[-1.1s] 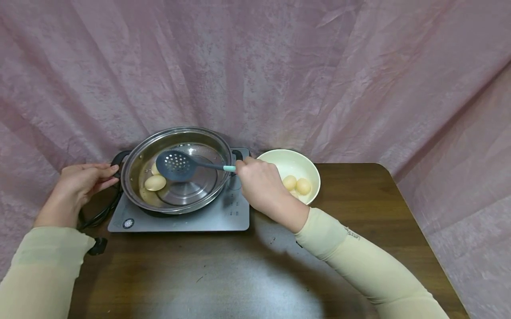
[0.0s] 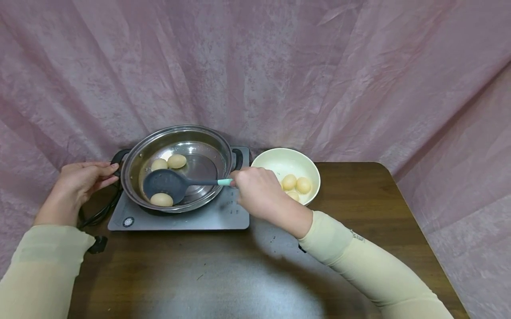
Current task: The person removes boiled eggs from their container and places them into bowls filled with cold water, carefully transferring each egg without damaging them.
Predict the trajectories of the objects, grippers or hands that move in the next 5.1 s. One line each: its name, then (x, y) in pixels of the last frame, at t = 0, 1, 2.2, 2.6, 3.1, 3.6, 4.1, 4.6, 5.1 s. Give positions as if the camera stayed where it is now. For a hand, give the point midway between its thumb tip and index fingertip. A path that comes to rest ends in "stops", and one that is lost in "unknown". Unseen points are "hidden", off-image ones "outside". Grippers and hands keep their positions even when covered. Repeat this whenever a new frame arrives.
gray slotted spoon with mint band: (186, 183) (191, 181) (225, 153) (249, 147) (279, 147) (297, 156) (298, 167) stops
boiled egg: (161, 200) (163, 190) (194, 158) (220, 148) (253, 145) (271, 154) (272, 166) (272, 171) (272, 173)
right hand: (233, 186) (243, 180) (276, 164) (301, 162) (330, 167) (344, 173) (343, 181) stops

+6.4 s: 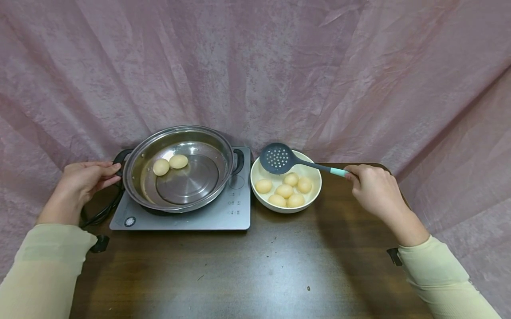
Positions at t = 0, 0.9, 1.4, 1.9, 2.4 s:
gray slotted spoon with mint band: (296, 160) (284, 149) (248, 139) (225, 140) (217, 146)
right hand: (344, 176) (334, 168) (300, 155) (271, 156) (256, 159)

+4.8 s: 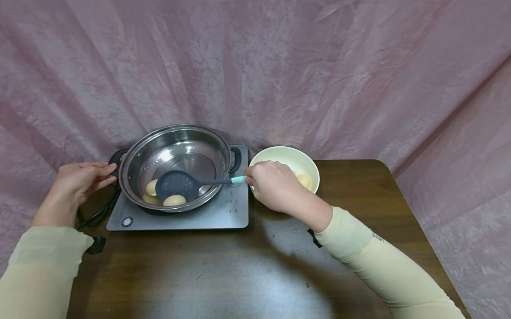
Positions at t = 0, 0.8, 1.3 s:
gray slotted spoon with mint band: (199, 183) (195, 186) (199, 173)
boiled egg: (174, 201) (164, 198) (168, 181)

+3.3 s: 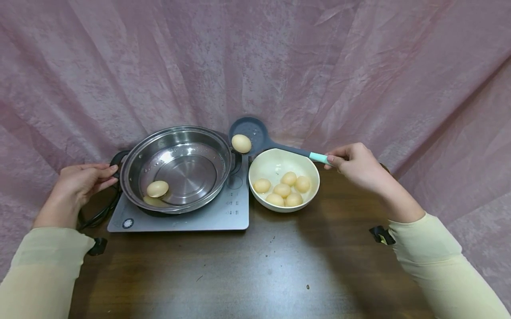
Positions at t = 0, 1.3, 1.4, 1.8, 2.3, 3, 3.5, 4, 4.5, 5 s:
gray slotted spoon with mint band: (271, 144) (303, 165) (302, 166) (300, 166) (299, 164) (300, 156) (299, 154) (288, 144) (245, 131) (211, 148)
boiled egg: (241, 144) (276, 167) (276, 169) (275, 171) (274, 172) (275, 178) (275, 178) (275, 178) (275, 178) hidden
right hand: (323, 160) (348, 177) (347, 178) (344, 177) (343, 175) (346, 172) (344, 166) (336, 164) (296, 152) (255, 162)

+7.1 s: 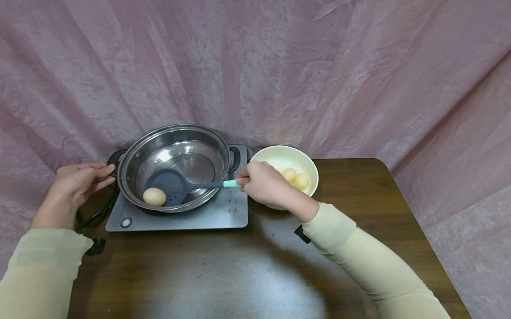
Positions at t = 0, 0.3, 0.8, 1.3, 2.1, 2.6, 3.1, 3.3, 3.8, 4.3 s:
gray slotted spoon with mint band: (189, 186) (191, 178) (197, 172) (208, 166) (243, 146) (268, 144) (289, 157) (293, 162) (295, 165) (302, 159)
boiled egg: (154, 197) (159, 187) (167, 179) (189, 172) (225, 149) (251, 145) (272, 157) (278, 162) (280, 167) (284, 162)
right hand: (237, 185) (240, 179) (246, 178) (255, 173) (292, 158) (318, 161) (334, 174) (339, 179) (339, 183) (341, 179)

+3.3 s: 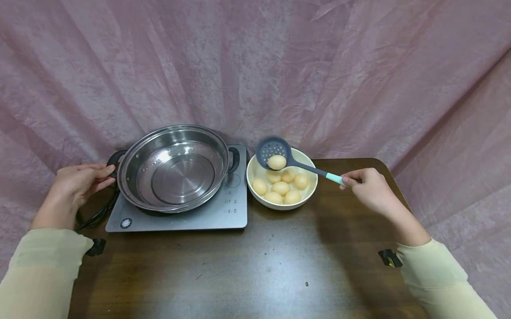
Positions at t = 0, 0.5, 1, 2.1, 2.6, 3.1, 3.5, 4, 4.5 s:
gray slotted spoon with mint band: (292, 162) (294, 165) (301, 160) (297, 157) (296, 154) (309, 149) (337, 159) (358, 176) (351, 179)
right hand: (338, 180) (338, 183) (340, 179) (337, 178) (338, 176) (353, 178) (378, 190) (388, 209) (371, 212)

